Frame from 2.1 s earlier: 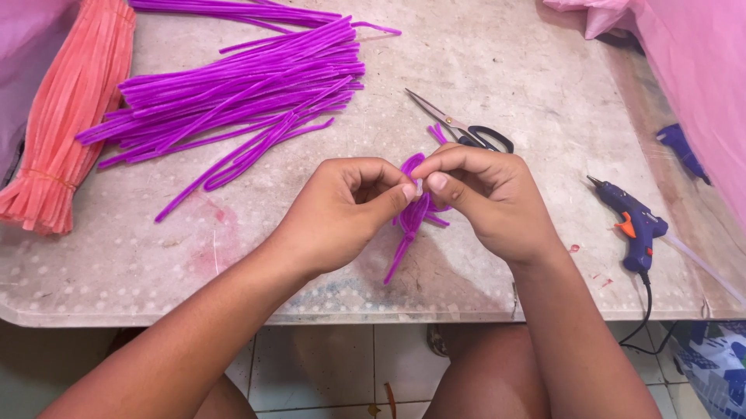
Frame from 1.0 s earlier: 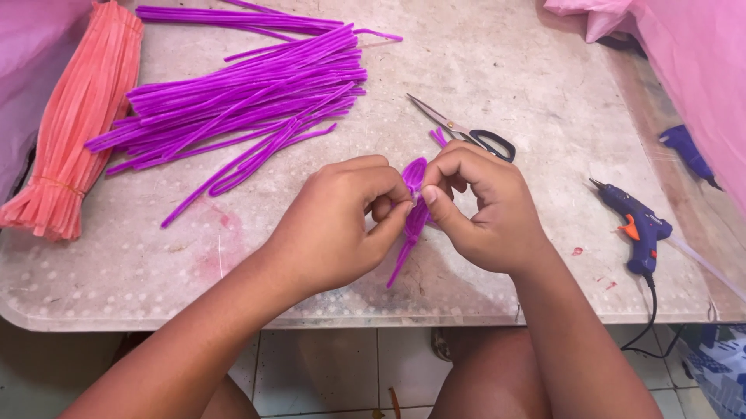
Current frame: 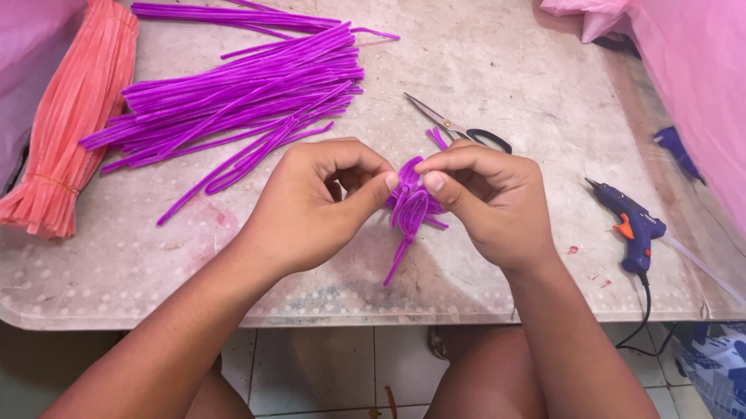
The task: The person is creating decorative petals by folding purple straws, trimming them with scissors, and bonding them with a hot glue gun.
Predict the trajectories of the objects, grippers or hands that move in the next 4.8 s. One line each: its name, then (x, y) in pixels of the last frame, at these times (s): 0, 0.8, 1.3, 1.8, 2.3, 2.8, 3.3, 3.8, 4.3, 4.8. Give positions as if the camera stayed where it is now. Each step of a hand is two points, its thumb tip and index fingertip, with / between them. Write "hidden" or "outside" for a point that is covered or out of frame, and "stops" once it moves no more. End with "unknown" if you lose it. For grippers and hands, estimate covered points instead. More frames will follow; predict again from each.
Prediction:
scissors with dark blue handles: (451, 126) (452, 127) (460, 139) (455, 143) (412, 182) (407, 177) (407, 179) (452, 132) (528, 121) (438, 176)
small translucent white piece: (399, 180) (373, 162) (344, 159) (293, 135) (306, 143) (322, 167) (326, 159) (275, 112) (288, 119) (321, 142)
left hand: (401, 176)/(400, 191) (369, 163)/(371, 170) (336, 159)/(337, 175) (284, 138)/(282, 157) (297, 144)/(295, 160) (312, 158)/(298, 177) (314, 158)/(303, 173) (268, 117)/(267, 131) (278, 122)/(279, 140) (313, 143)/(299, 169)
right hand: (426, 179)/(420, 171) (476, 157)/(483, 131) (489, 178)/(496, 179) (471, 216)/(460, 180) (442, 212)/(459, 174) (439, 208)/(470, 174) (444, 199)/(468, 192) (444, 189)/(484, 162) (522, 187)/(460, 158) (411, 217)/(455, 177)

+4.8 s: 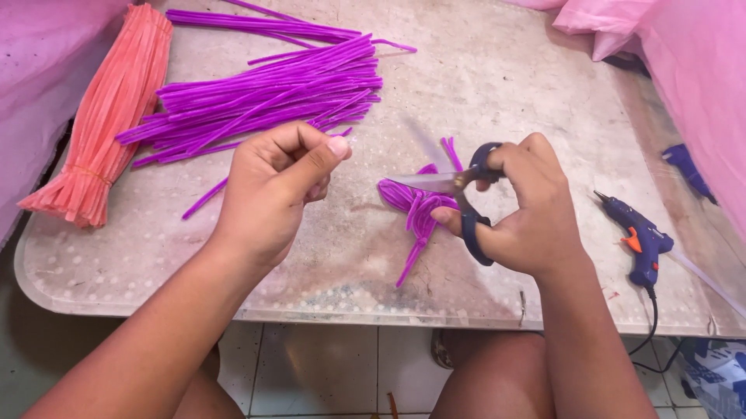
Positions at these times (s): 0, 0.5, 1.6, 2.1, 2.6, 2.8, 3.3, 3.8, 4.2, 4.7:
scissors with dark blue handles: (458, 182) (437, 179) (453, 173) (440, 180) (433, 181) (432, 183) (462, 166) (432, 184) (425, 192) (411, 194)
small translucent white piece: (351, 144) (369, 158) (370, 151) (368, 146) (364, 146) (363, 145) (363, 144) (368, 148) (378, 152) (389, 154)
left hand: (343, 145)/(329, 169) (364, 154)/(361, 170) (363, 150)/(360, 166) (361, 146)/(352, 167) (361, 144)/(352, 165) (359, 145)/(353, 164) (357, 143)/(351, 163) (361, 147)/(359, 156) (371, 152)/(371, 165) (381, 154)/(377, 172)
right hand: (430, 219)/(474, 183) (433, 207)/(465, 190) (431, 216)/(492, 214) (425, 220)/(460, 198) (421, 220)/(461, 204) (420, 222)/(459, 203) (433, 206)/(492, 217) (417, 230)/(472, 225) (413, 242)/(461, 231) (412, 243)/(426, 267)

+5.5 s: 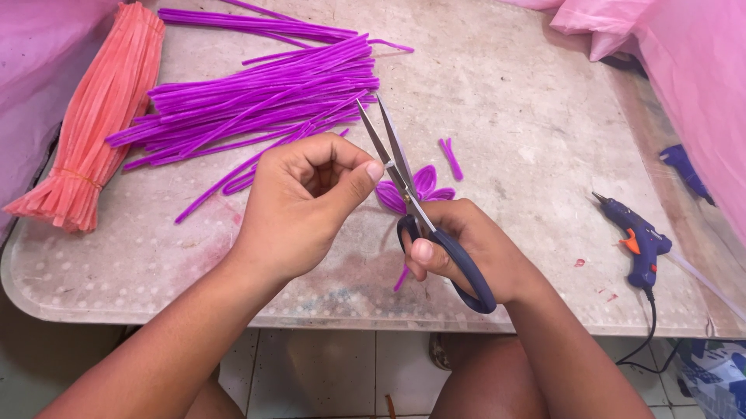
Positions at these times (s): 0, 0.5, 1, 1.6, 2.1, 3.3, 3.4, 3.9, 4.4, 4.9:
scissors with dark blue handles: (409, 196) (407, 194) (412, 190) (405, 194) (403, 194) (406, 195) (406, 194) (419, 178) (405, 195) (414, 184)
small translucent white piece: (388, 165) (388, 165) (380, 161) (383, 161) (382, 161) (382, 159) (381, 158) stops
left hand: (379, 165)/(375, 180) (380, 166)/(375, 181) (374, 161)/(369, 180) (374, 161)/(369, 179) (372, 160)/(366, 177) (374, 160)/(369, 175) (374, 160)/(369, 175) (371, 156)/(362, 174) stops
right hand: (408, 245)/(420, 271) (405, 244)/(421, 267) (404, 244)/(419, 259) (402, 249)/(417, 261) (400, 250)/(415, 261) (404, 250)/(419, 259) (402, 251)/(420, 260) (411, 235)/(431, 253) (403, 250)/(420, 265) (401, 235)/(425, 257)

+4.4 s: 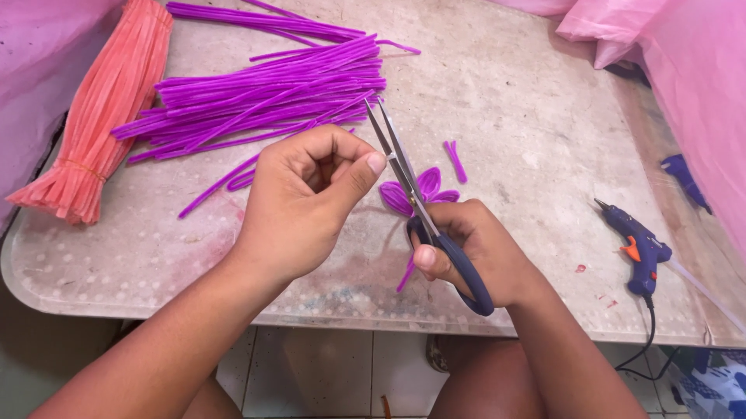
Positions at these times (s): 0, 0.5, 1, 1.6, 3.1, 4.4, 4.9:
left hand: (382, 157)/(376, 174) (379, 153)/(373, 172) (381, 156)/(374, 174) (378, 156)/(372, 173) (385, 159)/(376, 178) (376, 149)/(368, 174) (371, 151)/(361, 175)
right hand: (411, 251)/(426, 266) (409, 236)/(431, 259) (410, 248)/(424, 269) (415, 240)/(423, 262) (408, 255)/(427, 271) (409, 256)/(426, 275) (398, 254)/(428, 268)

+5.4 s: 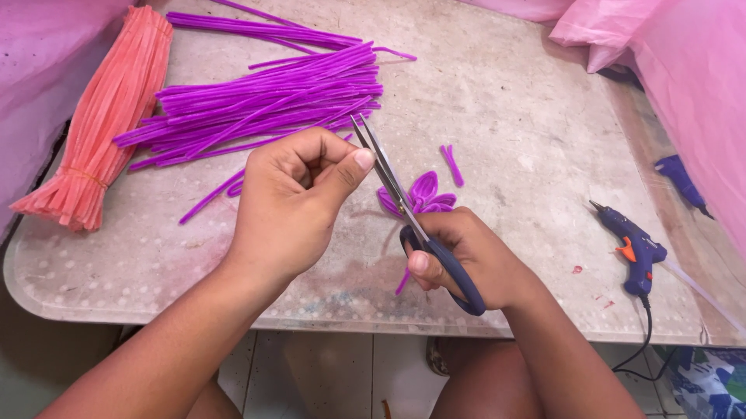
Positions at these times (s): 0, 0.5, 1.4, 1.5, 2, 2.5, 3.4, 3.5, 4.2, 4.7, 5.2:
scissors with dark blue handles: (403, 205) (401, 204) (402, 208) (401, 206) (410, 203) (489, 168) (515, 182) (518, 176) (481, 171) (484, 168) (403, 204)
small translucent white piece: (374, 155) (370, 153) (368, 154) (367, 153) (375, 153) (398, 179) (423, 209) (423, 206) (419, 219) (396, 183) (382, 165)
left hand: (368, 153)/(358, 181) (364, 153)/(352, 178) (362, 151)/(347, 181) (362, 153)/(347, 181) (365, 149)/(363, 170) (395, 178)/(391, 191) (418, 207)/(423, 219) (410, 203)/(414, 209) (417, 217)/(413, 234) (394, 184)/(396, 190) (373, 163)/(373, 173)
right hand: (407, 259)/(427, 271) (399, 258)/(429, 269) (401, 262)/(426, 274) (401, 262)/(429, 272) (412, 256)/(431, 272) (413, 212)/(426, 219) (427, 212)/(457, 203) (430, 212)/(460, 202) (422, 226)/(444, 214) (429, 233)/(435, 219) (398, 261)/(415, 265)

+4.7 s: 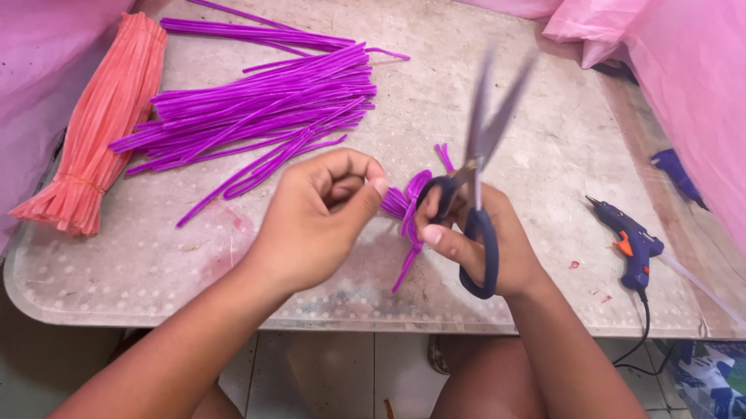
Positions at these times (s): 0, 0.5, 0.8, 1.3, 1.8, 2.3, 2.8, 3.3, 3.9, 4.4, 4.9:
scissors with dark blue handles: (474, 165) (394, 202) (394, 199) (394, 202) (393, 197) (392, 199) (393, 202) (390, 201) stops
small translucent white piece: (387, 182) (372, 164) (375, 161) (374, 162) (375, 159) (372, 157) (371, 158) (368, 157) (363, 155) (363, 155) (356, 154)
left hand: (386, 183)/(387, 189) (363, 163)/(364, 173) (366, 161)/(367, 172) (366, 163)/(365, 172) (364, 159)/(365, 169) (362, 155)/(363, 169) (360, 157)/(363, 169) (357, 154)/(361, 166) (352, 152)/(355, 162) stops
right hand: (421, 231)/(428, 216) (389, 259)/(408, 262) (391, 253)/(409, 266) (398, 254)/(408, 270) (395, 252)/(414, 270) (391, 252)/(414, 265) (403, 260)/(404, 271) (397, 256)/(409, 273) (391, 251)/(409, 267) stops

